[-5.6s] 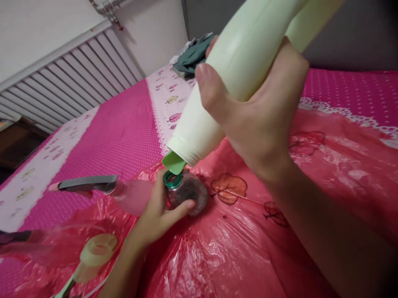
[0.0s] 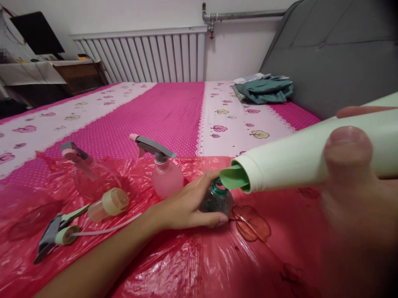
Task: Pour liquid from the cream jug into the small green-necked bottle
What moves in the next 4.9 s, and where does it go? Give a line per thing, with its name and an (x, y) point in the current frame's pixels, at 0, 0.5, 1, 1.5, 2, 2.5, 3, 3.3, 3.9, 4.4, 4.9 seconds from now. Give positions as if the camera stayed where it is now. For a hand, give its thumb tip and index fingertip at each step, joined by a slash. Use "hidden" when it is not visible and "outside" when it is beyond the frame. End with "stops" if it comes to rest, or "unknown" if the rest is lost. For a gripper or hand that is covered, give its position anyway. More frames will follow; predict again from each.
left hand: (229, 226)/(228, 176) (229, 223)/(227, 184) (229, 225)/(227, 185) (229, 223)/(227, 185) (229, 225)/(228, 183) (229, 224)/(227, 184) stops
right hand: (340, 134)/(344, 123) (323, 134)/(339, 124) (341, 135)/(347, 114) (337, 139)/(340, 121) (345, 139)/(343, 121) (344, 138)/(348, 118) (344, 138)/(349, 115) (347, 137)/(346, 118) (360, 130)/(355, 133) (353, 132)/(351, 125) unknown

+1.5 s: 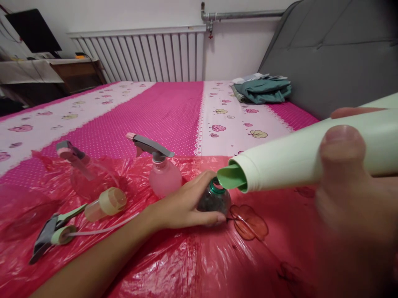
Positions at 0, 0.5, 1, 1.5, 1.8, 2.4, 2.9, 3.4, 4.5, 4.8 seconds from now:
right hand: (335, 138)/(339, 121) (343, 137)/(342, 120) (342, 137)/(346, 117) (342, 137)/(348, 115) (344, 136)/(345, 117) (358, 129)/(353, 132) (351, 131)/(350, 125) unknown

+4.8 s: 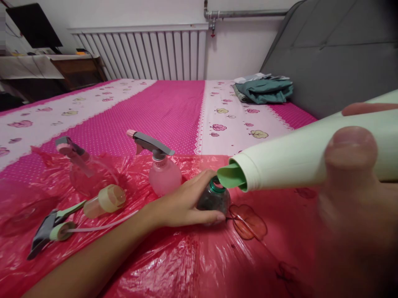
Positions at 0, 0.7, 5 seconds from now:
right hand: (362, 125)/(349, 133) (349, 137)/(349, 114) outside/(353, 132)

